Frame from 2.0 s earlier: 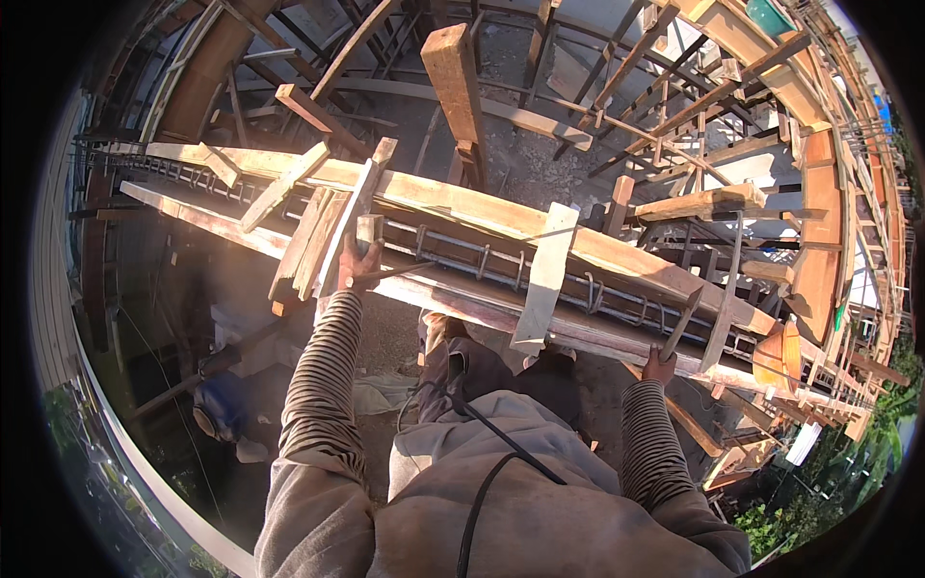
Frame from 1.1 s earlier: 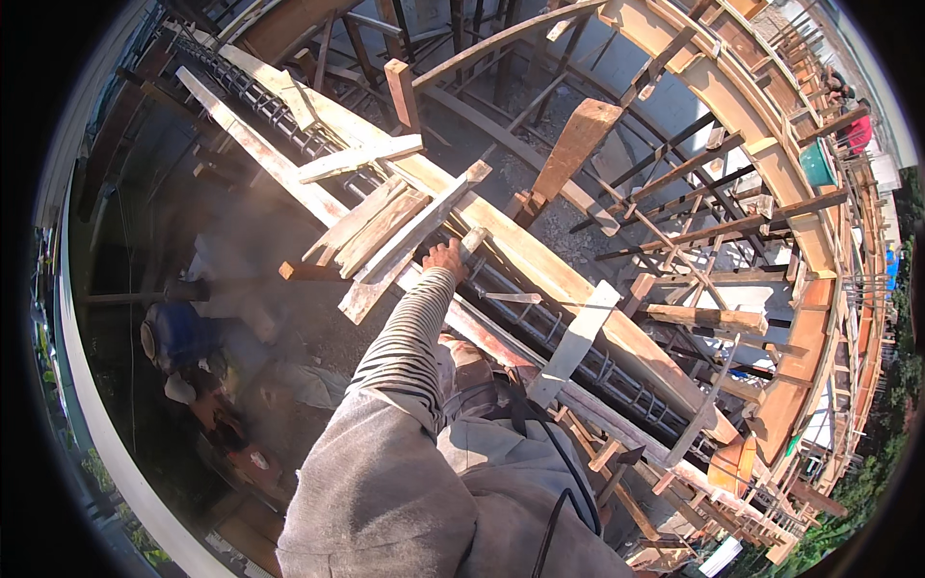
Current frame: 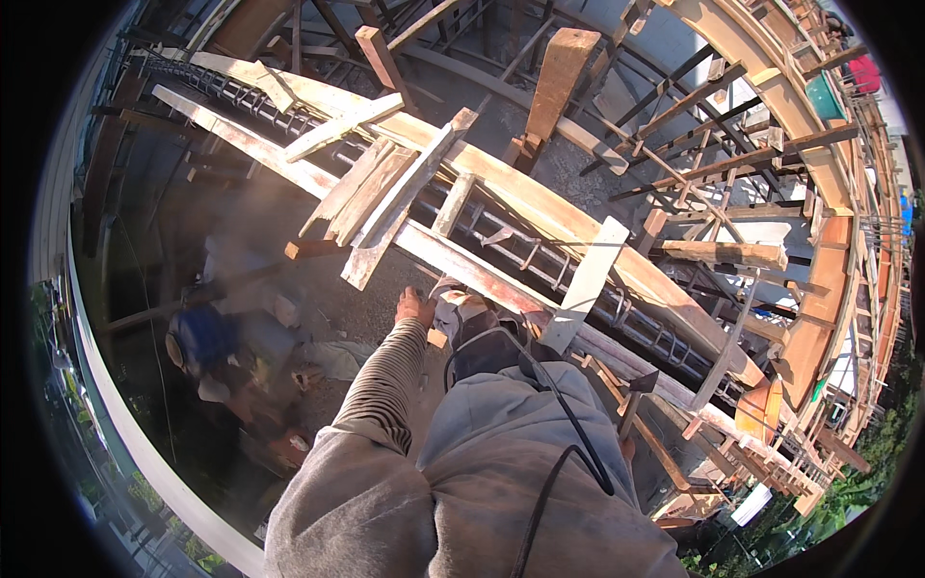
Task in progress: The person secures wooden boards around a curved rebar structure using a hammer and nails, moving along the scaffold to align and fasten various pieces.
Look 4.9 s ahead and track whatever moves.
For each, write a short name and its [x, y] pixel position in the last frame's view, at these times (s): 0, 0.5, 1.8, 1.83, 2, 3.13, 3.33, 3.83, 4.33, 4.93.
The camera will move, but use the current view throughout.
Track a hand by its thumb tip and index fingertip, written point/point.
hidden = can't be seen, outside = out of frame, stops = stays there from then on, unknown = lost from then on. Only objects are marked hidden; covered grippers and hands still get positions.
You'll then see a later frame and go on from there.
hatchet with wooden handle: [636, 397] [630, 390] [659, 329] [659, 330] [662, 334] [663, 346] [668, 339] [671, 336] [674, 329] [659, 307]
long metal rod: [496, 237] [496, 237] [496, 237] [496, 237] [496, 237] [496, 237] [496, 237] [496, 237] [496, 237] [563, 276]
left hand: [433, 304]/[417, 297] [436, 298]/[429, 299] [528, 269]/[520, 249] [528, 271]/[520, 249] [532, 273]/[527, 246] [533, 287]/[523, 256] [537, 280]/[528, 255] [541, 282]/[531, 256] [549, 279]/[535, 253] [537, 287]/[540, 274]
right hand: [607, 431]/[614, 440] [601, 415]/[611, 423] [643, 349]/[649, 361] [642, 350]/[648, 361] [641, 354]/[652, 364] [646, 356]/[658, 366] [646, 357]/[659, 363] [648, 357]/[665, 364] [653, 340]/[670, 347] [481, 249]/[498, 258]

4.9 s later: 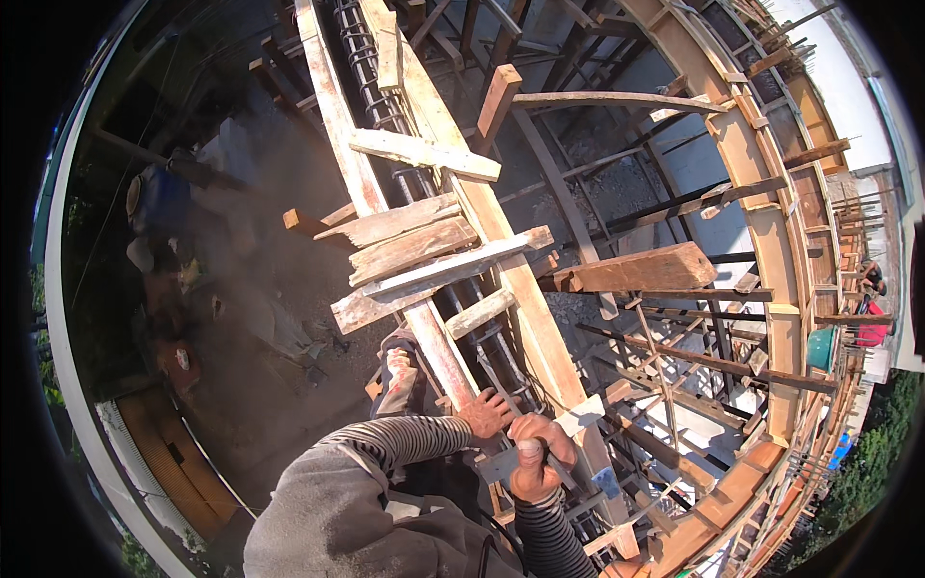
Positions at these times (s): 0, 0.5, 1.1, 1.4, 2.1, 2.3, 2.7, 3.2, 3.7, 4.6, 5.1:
long metal rod: [555, 462] [541, 435] [546, 441] [563, 492] [541, 462] [549, 466] [553, 466] [558, 470] [546, 452] [527, 419] [531, 439]
wide pale wooden board: [425, 155] [435, 160] [438, 169] [430, 161] stops
bunch of short split wood pieces: [402, 238] [402, 238] [402, 238] [425, 238] [421, 242] [426, 241] [432, 227] [350, 118] [379, 71] [370, 67] [370, 67]
long rough wooden slat: [437, 285] [437, 285] [437, 285] [437, 285] [437, 285] [437, 285] [437, 285] [437, 285] [437, 285] [484, 267] [476, 255]
narrow gray wooden slat: [447, 269] [447, 269] [447, 269] [447, 269] [447, 269] [447, 269] [447, 269] [447, 269] [447, 269] [474, 252] [475, 231]
left hand: [504, 421]/[513, 411] [413, 172]/[420, 139] [407, 181]/[418, 148] [428, 229]/[430, 179] [421, 244]/[417, 212] [443, 272]/[434, 222] [428, 259]/[427, 215] [354, 135]/[338, 107] [381, 97]/[360, 72] [421, 323]/[426, 258] [414, 288]/[436, 234]
right hand: [522, 437]/[524, 440] [577, 434]/[544, 440] [573, 428]/[544, 438] [579, 427]/[543, 446] [566, 414]/[531, 428] [573, 413]/[538, 431] [572, 414]/[540, 434] [574, 414]/[540, 433] [576, 423]/[542, 439] [572, 422]/[541, 440] [562, 417]/[531, 427]

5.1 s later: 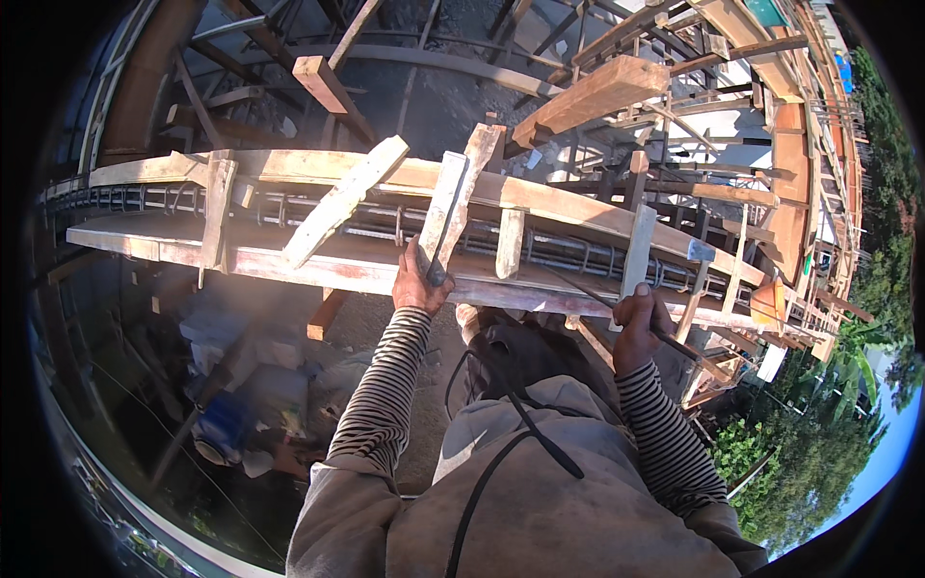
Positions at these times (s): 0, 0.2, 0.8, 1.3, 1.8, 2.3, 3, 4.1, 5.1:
long metal rod: [636, 318] [640, 321] [656, 325] [626, 312] [650, 324] [639, 311] [641, 317] [628, 308] [648, 317]
long rough wooden slat: [455, 217] [420, 228] [252, 193] [256, 218] stops
narrow gray wooden slat: [439, 214] [402, 219] [242, 195] [420, 224] [452, 236] stops
left hand: [447, 284]/[414, 237] [428, 286]/[383, 247] [255, 233]/[234, 231] [418, 267]/[396, 254] [369, 218]/[331, 194] [349, 234]/[308, 214] [332, 249]/[308, 230] [330, 255]/[304, 229] [359, 245]/[328, 235]

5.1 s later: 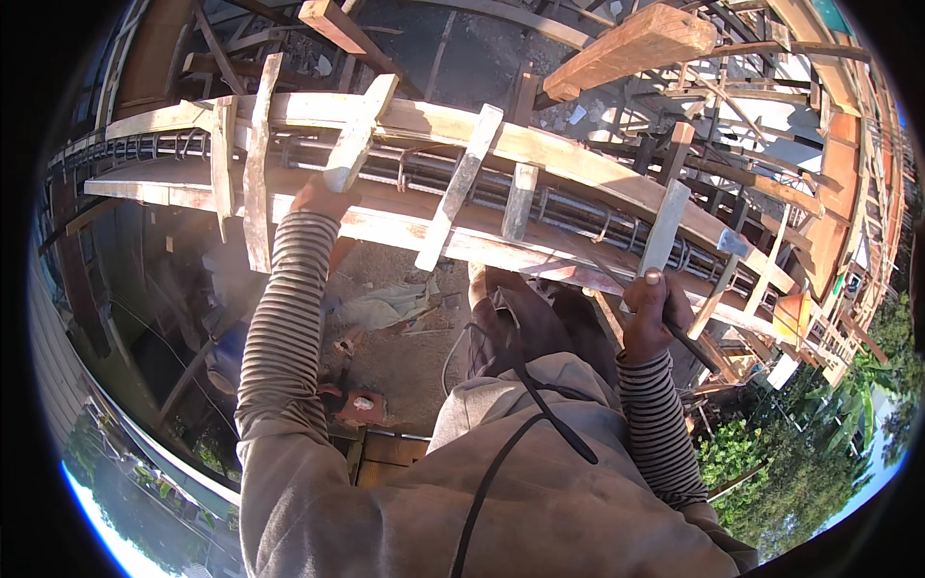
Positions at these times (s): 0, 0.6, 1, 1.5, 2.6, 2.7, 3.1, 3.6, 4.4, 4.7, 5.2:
long metal rod: [653, 312] [648, 301] [651, 308] [647, 306] [652, 305] [652, 305] [658, 308] [653, 306] [637, 309] [642, 303] [639, 255]
wide pale wooden board: [356, 139] [338, 145] [349, 148] [340, 143] [321, 177] [317, 177] [317, 176] [321, 196] stops
left hand: [354, 196]/[324, 184] [322, 201]/[314, 194] [358, 214]/[355, 214] [329, 197]/[302, 180] [355, 232]/[313, 233] [345, 229]/[301, 230] [350, 217]/[304, 212] [413, 205]/[399, 189] [413, 202]/[390, 186] [421, 201]/[396, 190] [436, 171]/[413, 156]
right hand: [654, 273]/[645, 294] [650, 268]/[645, 294] [656, 273]/[648, 304] [658, 270]/[648, 299] [658, 268]/[647, 297] [658, 268]/[646, 294] [661, 263]/[650, 289] [663, 266]/[655, 298] [641, 280]/[627, 300] [669, 281]/[643, 282] [663, 235]/[663, 232]

